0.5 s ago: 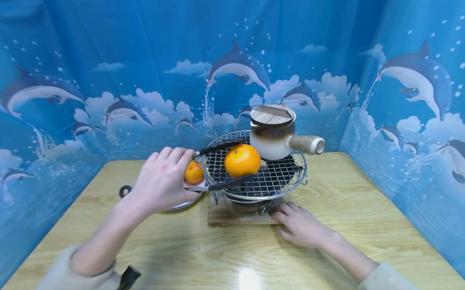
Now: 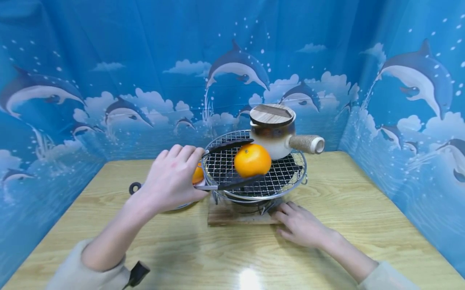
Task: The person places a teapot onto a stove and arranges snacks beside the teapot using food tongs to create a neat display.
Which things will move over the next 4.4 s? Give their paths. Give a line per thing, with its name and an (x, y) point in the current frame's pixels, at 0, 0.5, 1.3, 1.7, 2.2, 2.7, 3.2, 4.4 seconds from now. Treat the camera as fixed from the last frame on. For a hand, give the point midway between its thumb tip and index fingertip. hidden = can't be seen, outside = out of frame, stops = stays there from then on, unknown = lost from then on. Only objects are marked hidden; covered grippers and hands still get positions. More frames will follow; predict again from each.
metal tongs with black tips: (217, 188) (229, 189) (244, 191) (250, 189) (253, 189) (255, 188) stops
orange: (253, 161) (265, 163) (280, 168) (284, 166) stops
left hand: (204, 171) (217, 172) (233, 174) (239, 174) (241, 174) stops

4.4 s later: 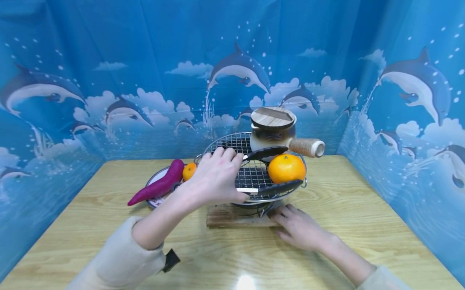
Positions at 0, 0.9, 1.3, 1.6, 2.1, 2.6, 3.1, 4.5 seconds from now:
metal tongs with black tips: (257, 191) (255, 191) (254, 192) (253, 195) (235, 193) (212, 187) (194, 176) (165, 176)
left hand: (245, 177) (243, 177) (242, 178) (241, 180) (222, 177) (200, 172) (182, 166) (151, 174)

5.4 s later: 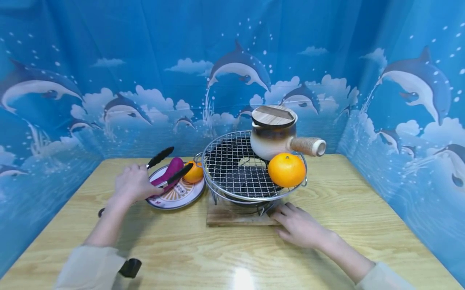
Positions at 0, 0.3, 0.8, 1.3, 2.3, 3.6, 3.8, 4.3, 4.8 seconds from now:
metal tongs with black tips: (167, 183) (172, 185) (174, 188) (176, 188) (177, 191) (177, 191) (177, 191) (175, 187) (171, 186)
orange: (193, 173) (193, 173) (193, 173) (193, 173) (193, 171) (192, 172) (193, 171) (192, 167) (189, 164)
left hand: (153, 184) (157, 185) (160, 185) (162, 184) (166, 184) (168, 184) (169, 184) (165, 182) (163, 180)

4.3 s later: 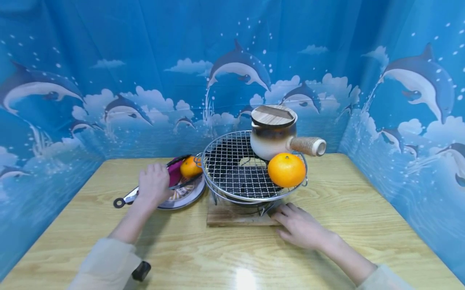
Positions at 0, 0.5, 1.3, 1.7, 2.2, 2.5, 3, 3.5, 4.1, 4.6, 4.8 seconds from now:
metal tongs with black tips: (175, 188) (171, 187) (166, 181) (164, 178) (164, 175) (164, 173) (167, 170) (172, 171) (183, 174) (189, 179) (191, 181)
orange: (191, 168) (188, 165) (179, 158) (177, 155) (180, 149) (181, 146) (188, 143) (195, 141) (209, 144) (219, 150) (222, 151)
left hand: (166, 182) (163, 181) (150, 176) (148, 174) (147, 170) (147, 167) (150, 164) (155, 163) (167, 163) (175, 168) (177, 169)

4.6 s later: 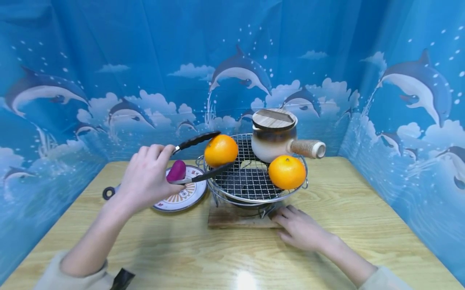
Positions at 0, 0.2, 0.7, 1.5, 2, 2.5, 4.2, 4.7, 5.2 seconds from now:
metal tongs with black tips: (191, 180) (193, 182) (197, 187) (204, 194) (206, 196) (208, 197) (212, 199) (214, 197) (215, 197)
orange: (221, 151) (224, 153) (230, 158) (238, 167) (241, 171) (243, 174) (247, 176) stops
left hand: (178, 169) (180, 171) (183, 173) (192, 178) (195, 179) (196, 180) (200, 180) (202, 179) (204, 179)

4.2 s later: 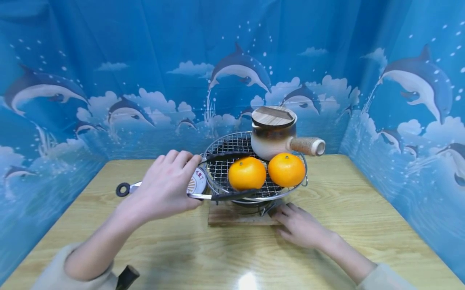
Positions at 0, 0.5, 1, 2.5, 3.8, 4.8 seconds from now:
metal tongs with black tips: (211, 197) (213, 195) (215, 195) (212, 196) (181, 181) (158, 182)
left hand: (199, 178) (201, 177) (203, 177) (201, 177) (170, 168) (145, 178)

